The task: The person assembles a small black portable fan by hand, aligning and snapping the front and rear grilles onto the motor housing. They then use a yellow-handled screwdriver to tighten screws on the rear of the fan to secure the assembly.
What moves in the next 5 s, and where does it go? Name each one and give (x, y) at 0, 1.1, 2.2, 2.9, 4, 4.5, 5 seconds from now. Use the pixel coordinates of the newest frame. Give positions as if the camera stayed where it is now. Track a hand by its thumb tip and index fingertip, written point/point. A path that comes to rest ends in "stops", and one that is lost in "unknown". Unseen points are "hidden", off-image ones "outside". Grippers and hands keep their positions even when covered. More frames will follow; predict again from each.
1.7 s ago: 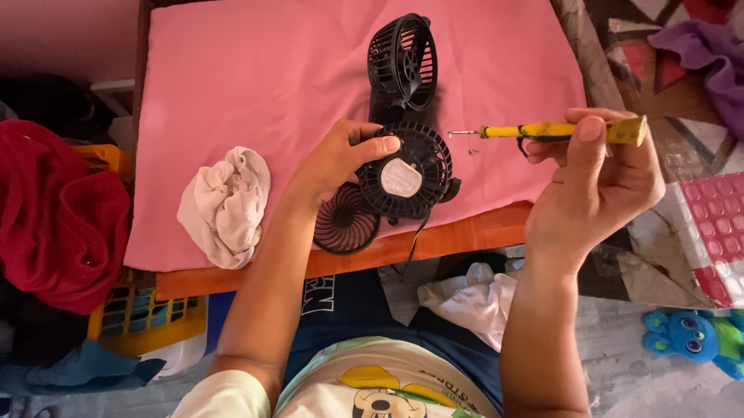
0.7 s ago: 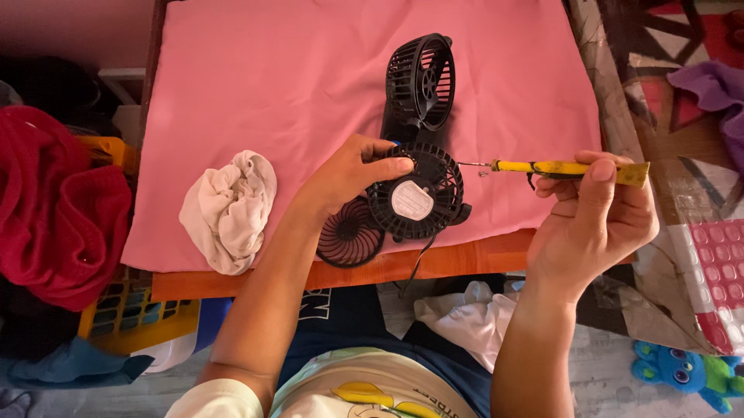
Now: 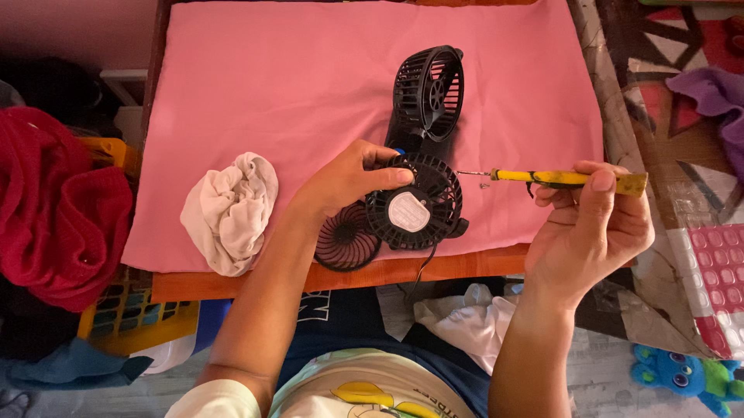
small metal screw: (459, 172) (465, 175) (460, 183) stops
left hand: (408, 179)/(413, 178) (452, 255)/(403, 141) (436, 251)/(408, 175) stops
right hand: (608, 175)/(579, 180) (625, 178)/(590, 181) (609, 178)/(577, 182) stops

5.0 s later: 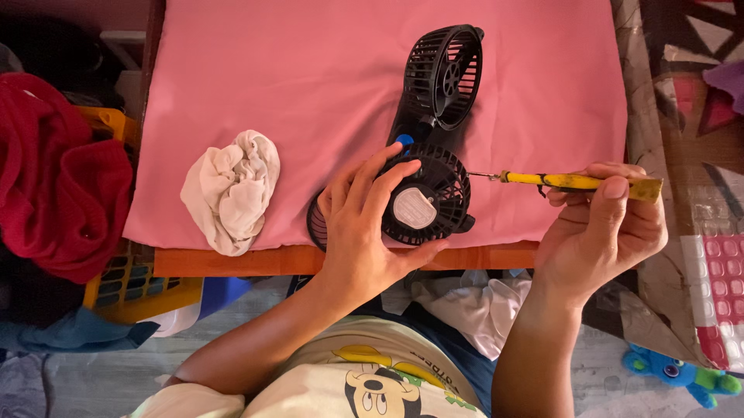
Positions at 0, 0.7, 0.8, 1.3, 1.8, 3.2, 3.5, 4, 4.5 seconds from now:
black dual-head portable fan: (432, 144) (431, 145) (431, 145) (444, 133) (444, 133) (430, 166) (428, 150) stops
yellow-handled screwdriver: (572, 182) (573, 184) (577, 184) (607, 177) (609, 178) (510, 174) (513, 189) (514, 182) (510, 180)
left hand: (437, 243)/(414, 165) (437, 244)/(414, 167) (437, 245)/(415, 166) (464, 201)/(462, 165) (473, 176)/(473, 166) (455, 155)/(444, 166) (459, 171)/(455, 160) stops
right hand: (620, 179)/(587, 180) (621, 183)/(590, 183) (625, 183)/(594, 184) (674, 181)/(626, 177) (679, 185)/(637, 182) (473, 184)/(477, 178) (476, 182)/(478, 179) (482, 180)/(479, 173) (483, 177)/(483, 174)

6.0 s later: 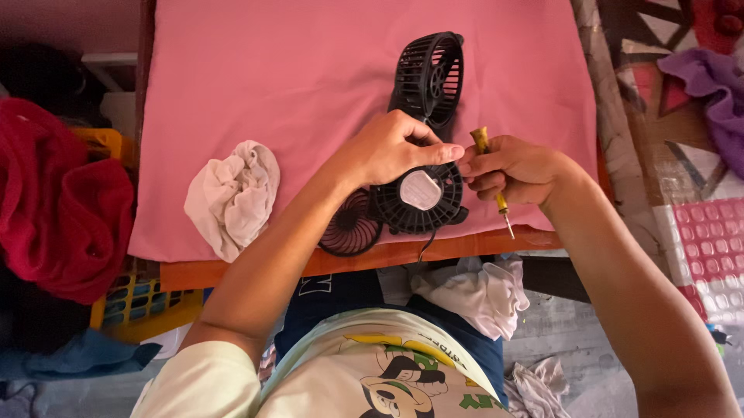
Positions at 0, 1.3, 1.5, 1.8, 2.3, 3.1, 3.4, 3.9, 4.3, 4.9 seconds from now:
black dual-head portable fan: (422, 139) (433, 136) (427, 141) (427, 150) stops
yellow-handled screwdriver: (493, 179) (538, 166) (569, 153) (547, 158) (536, 159) (534, 159) (527, 170) (521, 193) (513, 197) (523, 187)
left hand: (458, 156)/(440, 157) (461, 163)/(444, 159) (455, 168)/(443, 165) (454, 176)/(440, 172) (461, 180)/(442, 180) stops
right hand: (467, 162)/(471, 164) (545, 136)/(519, 134) (598, 138)/(571, 145) (585, 149)/(559, 156) (567, 145)/(543, 155) (556, 134)/(540, 152) (541, 153)/(531, 166) (522, 180)/(523, 186) (478, 194)/(516, 193) (505, 164)/(522, 180)

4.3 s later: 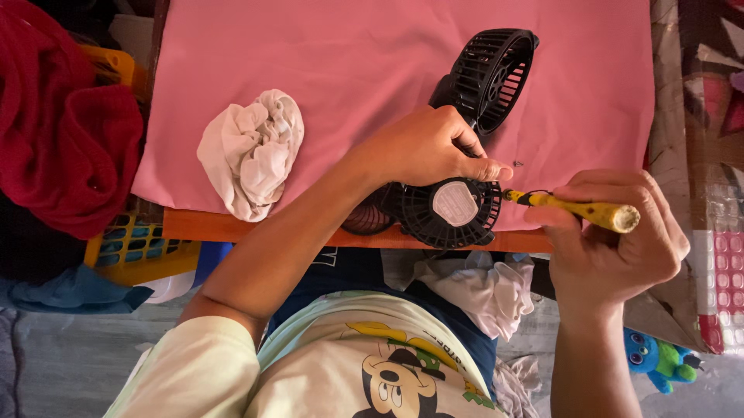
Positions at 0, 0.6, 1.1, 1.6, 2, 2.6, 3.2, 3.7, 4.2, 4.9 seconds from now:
black dual-head portable fan: (471, 144) (472, 143) (471, 144) (469, 143) (475, 137) (479, 138) (462, 118) (440, 115) (460, 113) (457, 115)
yellow-handled screwdriver: (567, 207) (584, 198) (579, 201) (592, 202) (601, 191) (599, 192) (602, 177) (537, 181) (558, 188) (552, 197)
left hand: (500, 179)/(480, 169) (505, 181)/(482, 173) (501, 178)/(480, 170) (504, 182)/(478, 172) (506, 171)/(491, 166) (511, 168)/(496, 167) (490, 154)/(480, 143) (457, 142)/(462, 121) (432, 191)/(448, 107) (408, 201)/(462, 132)
right hand: (529, 198)/(569, 202) (569, 169)/(585, 190) (559, 172)/(580, 195) (578, 177)/(593, 189) (571, 191)/(591, 176) (549, 174)/(588, 179) (586, 172)/(607, 167) (534, 175)/(538, 171) (555, 178)/(558, 176) (527, 176)/(513, 174)

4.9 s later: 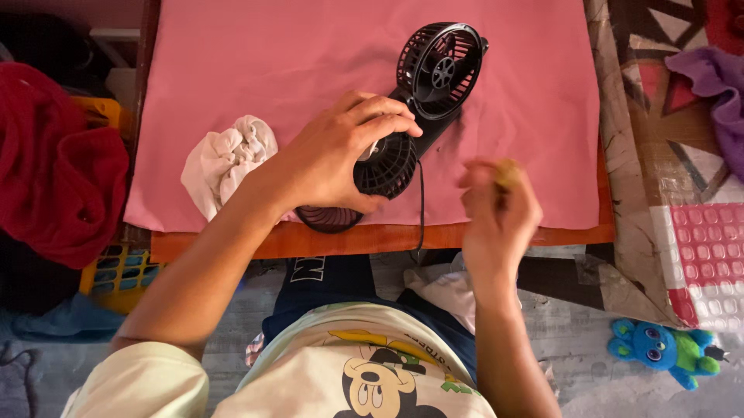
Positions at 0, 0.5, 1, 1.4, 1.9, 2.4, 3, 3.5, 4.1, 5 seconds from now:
black dual-head portable fan: (412, 122) (412, 118) (413, 116) (396, 117) stops
yellow-handled screwdriver: (503, 183) (430, 199) (429, 201) (435, 199) (472, 150) (451, 140) (446, 190) (446, 198) (439, 214) (422, 215)
left hand: (379, 203)/(415, 134) (384, 204)/(419, 139) (375, 196)/(416, 143) (369, 153)/(345, 120) (431, 237)/(428, 230) (401, 235)/(402, 228) (371, 202)/(387, 191) (393, 211)/(406, 207) (397, 211)/(407, 215) (378, 197)/(403, 192)
right hand: (479, 167)/(467, 168) (424, 174)/(420, 173) (408, 182)/(410, 170) (413, 181)/(408, 170) (462, 151)/(464, 146) (445, 145)/(459, 143) (416, 185)/(414, 181) (413, 203)/(413, 199) (408, 215)/(416, 212) (406, 183)/(410, 181)

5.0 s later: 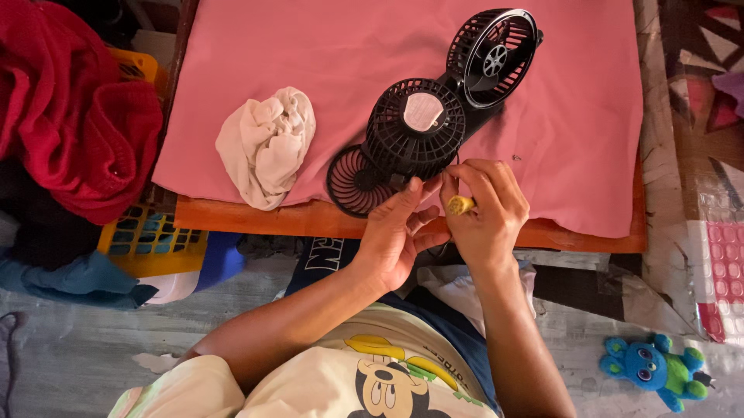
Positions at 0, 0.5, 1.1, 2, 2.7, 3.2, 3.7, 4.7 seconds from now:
black dual-head portable fan: (449, 99) (440, 82) (449, 84) (453, 68) (451, 68) (449, 66) (449, 61) (458, 65)
yellow-handled screwdriver: (463, 206) (477, 192) (510, 180) (444, 178) (450, 169) (448, 171) (444, 160) (502, 124)
small metal screw: hidden (446, 157) (466, 143) (428, 132) hidden hidden hidden hidden
left hand: (414, 186)/(436, 184) (399, 156)/(420, 156) (427, 164)/(376, 45) (404, 146)/(406, 32) (407, 145)/(407, 34) (411, 139)/(403, 34) (413, 130)/(396, 28) (420, 133)/(390, 29)
right hand: (448, 172)/(456, 169) (452, 164)/(457, 159) (470, 151)/(475, 156) (433, 135)/(436, 134) (426, 148)/(419, 135) (427, 142)/(418, 125) (423, 128)/(424, 121) (490, 107)/(544, 98)

